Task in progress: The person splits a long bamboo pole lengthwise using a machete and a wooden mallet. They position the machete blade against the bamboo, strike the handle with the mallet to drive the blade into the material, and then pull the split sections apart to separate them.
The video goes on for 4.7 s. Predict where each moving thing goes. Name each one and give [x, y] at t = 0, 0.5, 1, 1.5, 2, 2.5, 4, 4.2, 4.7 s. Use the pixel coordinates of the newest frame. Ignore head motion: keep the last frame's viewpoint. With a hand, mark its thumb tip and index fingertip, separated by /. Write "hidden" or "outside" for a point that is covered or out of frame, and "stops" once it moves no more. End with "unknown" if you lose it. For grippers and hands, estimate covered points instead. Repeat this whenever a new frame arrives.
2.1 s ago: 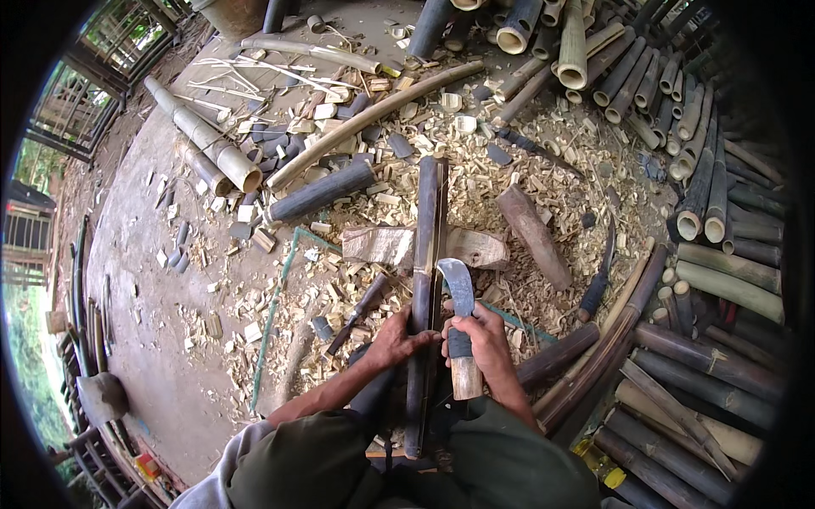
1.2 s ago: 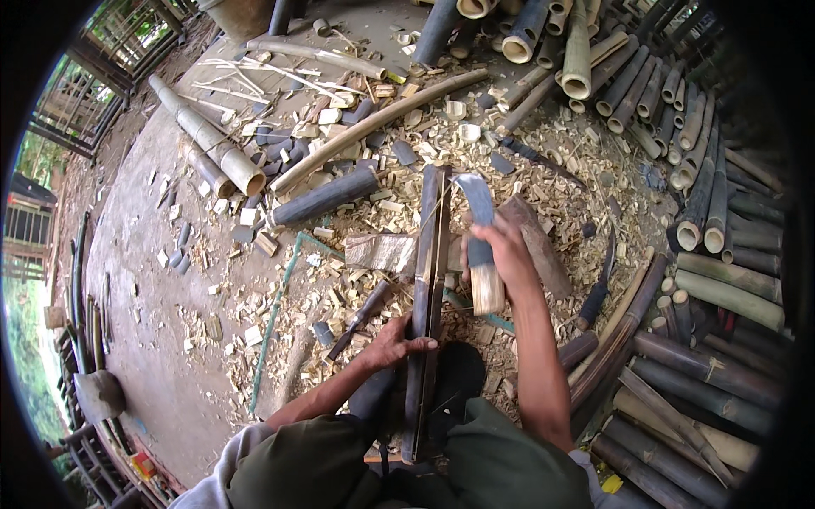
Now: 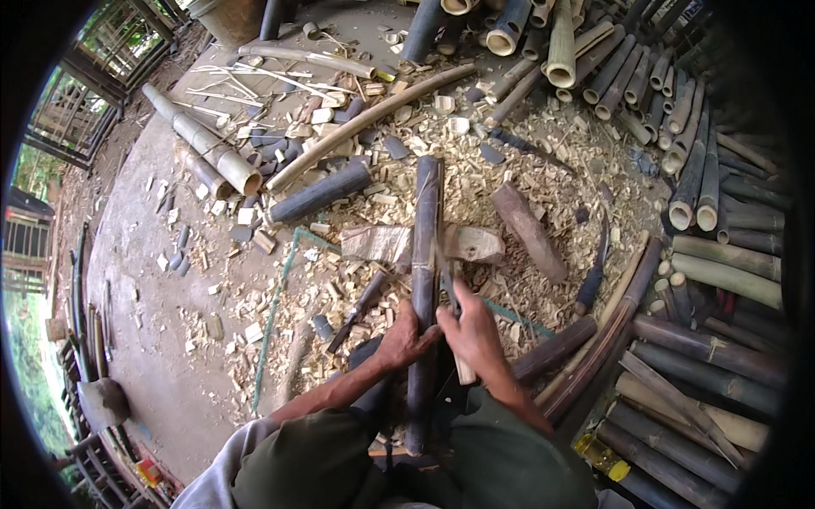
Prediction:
dark slit bamboo pole: [424, 298] [427, 298] [430, 299] [430, 301] [429, 299] [429, 299] [418, 225] [426, 237] [430, 253]
curved machete with wooden handle: [455, 318] [450, 322] [452, 296] [465, 254] [461, 311] [448, 264] [567, 327] [557, 328] [478, 355]
left hand: [439, 327]/[415, 308] [444, 329]/[418, 311] [445, 331]/[419, 316] [440, 335]/[429, 309] [434, 332]/[433, 314] [438, 333]/[432, 310] [411, 216]/[434, 203] [415, 261]/[441, 251] [434, 342]/[410, 314]
right hand: [441, 308]/[453, 277] [437, 315]/[452, 279] [440, 291]/[456, 260] [455, 242]/[457, 220] [462, 313]/[458, 295] [447, 247]/[448, 244] [577, 326]/[576, 319] [563, 319]/[557, 308] [470, 355]/[468, 332]

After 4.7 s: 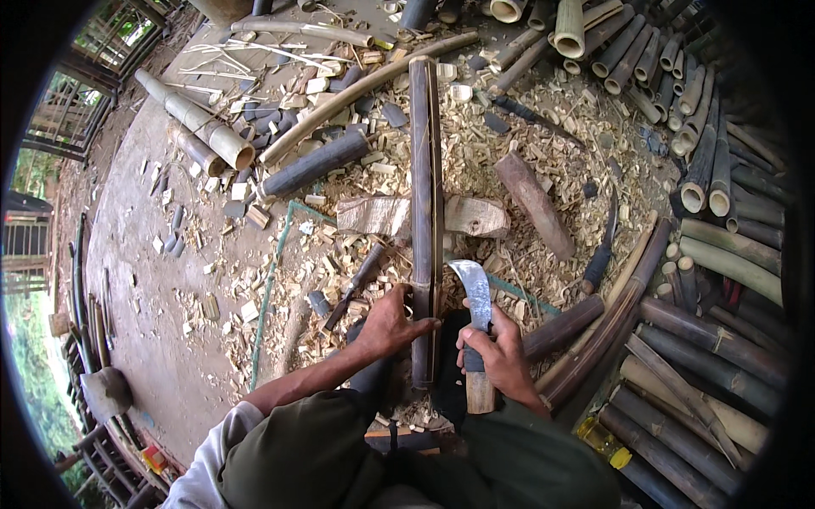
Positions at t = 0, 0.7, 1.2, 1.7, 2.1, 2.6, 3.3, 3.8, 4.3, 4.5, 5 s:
curved machete with wooden handle: [478, 331] [462, 356] [461, 352] [461, 331] [465, 339] [463, 278] [474, 345] [469, 348] [465, 333] [462, 322] [456, 248]
left hand: [431, 316]/[407, 287] [435, 315]/[418, 308] [437, 315]/[418, 307] [438, 316]/[420, 305] [433, 313]/[416, 303] [434, 316]/[422, 302] [436, 315]/[416, 304] stops
right hand: [469, 331]/[467, 306] [452, 351]/[446, 331] [453, 349]/[446, 330] [448, 326]/[443, 317] [453, 337]/[448, 319] [463, 268]/[459, 255] [466, 343]/[458, 321] [462, 347]/[453, 326] [456, 327]/[447, 308] [457, 315]/[448, 295] [449, 241]/[442, 228]

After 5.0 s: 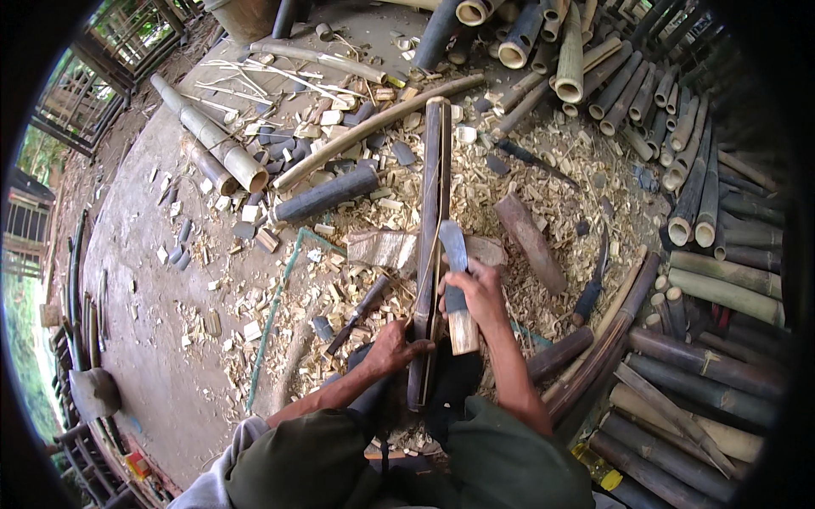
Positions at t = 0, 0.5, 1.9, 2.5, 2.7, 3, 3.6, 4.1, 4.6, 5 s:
dark slit bamboo pole: [430, 255] [435, 251] [433, 241] [436, 241] [431, 238] [442, 246] [434, 243] stops
curved machete with wooden handle: [457, 282] [470, 171] [458, 353] [473, 334] [455, 342] [470, 331] [461, 352] [455, 293] [452, 263] [453, 190]
left hand: [432, 348]/[415, 336] [429, 349]/[418, 332] [442, 332]/[422, 314] [449, 326]/[424, 316] [437, 320]/[416, 311] [443, 326]/[416, 314] stops
right hand: [452, 275]/[445, 263] [460, 156]/[456, 154] [447, 364]/[458, 348] [456, 336]/[462, 336] [440, 343]/[449, 335] [441, 326]/[447, 327] [447, 357]/[461, 348] [442, 299]/[456, 295] [441, 258]/[452, 255] [441, 200]/[449, 206]

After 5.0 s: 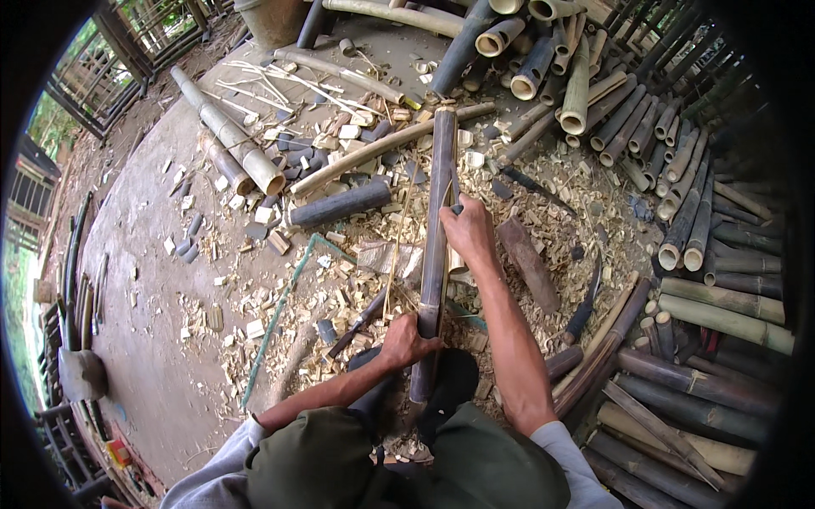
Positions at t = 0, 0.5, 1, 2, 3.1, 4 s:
curved machete with wooden handle: [456, 210] [457, 181] [466, 154] [456, 361] [471, 206] [484, 253]
left hand: [438, 343]/[416, 329] [437, 345]/[416, 330] [433, 342]/[415, 326] [435, 351]/[409, 334] [436, 351]/[407, 335] [424, 355]/[421, 334]
right hand: [445, 218]/[452, 224] [447, 180]/[452, 181] [450, 150]/[456, 148] [453, 356]/[446, 350] [464, 193]/[459, 202] [474, 250]/[471, 245]

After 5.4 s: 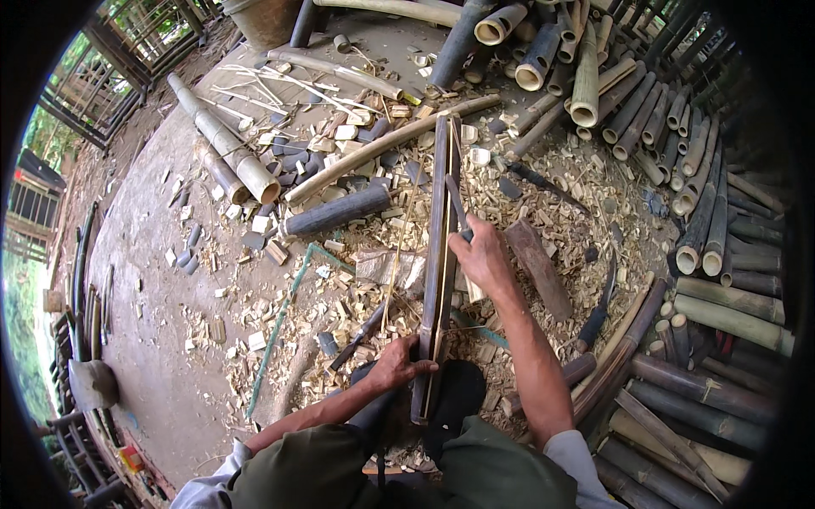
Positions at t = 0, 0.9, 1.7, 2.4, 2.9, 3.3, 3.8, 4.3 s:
dark slit bamboo pole: [439, 270] [444, 271] [440, 259] [476, 219] [540, 326] [524, 314] [460, 242] [404, 211]
curved machete with wooden handle: [465, 232] [502, 214] [550, 258] [605, 409] hidden [663, 449] [491, 382] [468, 383]
left hand: [436, 367]/[425, 347] [436, 367]/[433, 341] [438, 364]/[437, 334] [464, 207]/[496, 123] unknown
right hand: [456, 235]/[464, 241] [480, 216]/[491, 206] [534, 263]/[543, 244] [612, 410]/[606, 392] unknown

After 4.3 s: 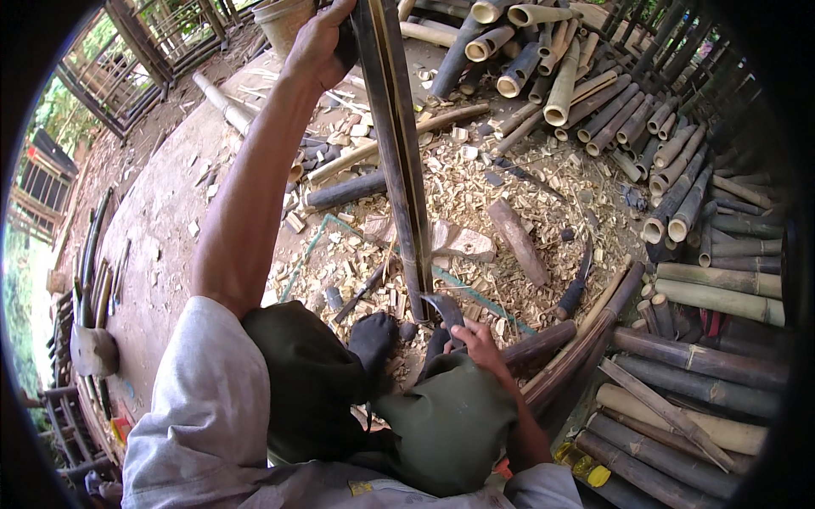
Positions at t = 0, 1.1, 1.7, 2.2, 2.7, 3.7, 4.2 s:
dark slit bamboo pole: [401, 165] [444, 163] [464, 157] [426, 161] [425, 155] [431, 155] [417, 154]
curved machete with wooden handle: [455, 331] [596, 119] [452, 255] [585, 106] [534, 125] [575, 129] [501, 233]
right hand: [454, 324]/[444, 324] [610, 143]/[588, 49] [475, 258]/[436, 229] [570, 119]/[545, 41] [536, 157]/[511, 64] [592, 160]/[528, 39] [500, 234]/[441, 192]

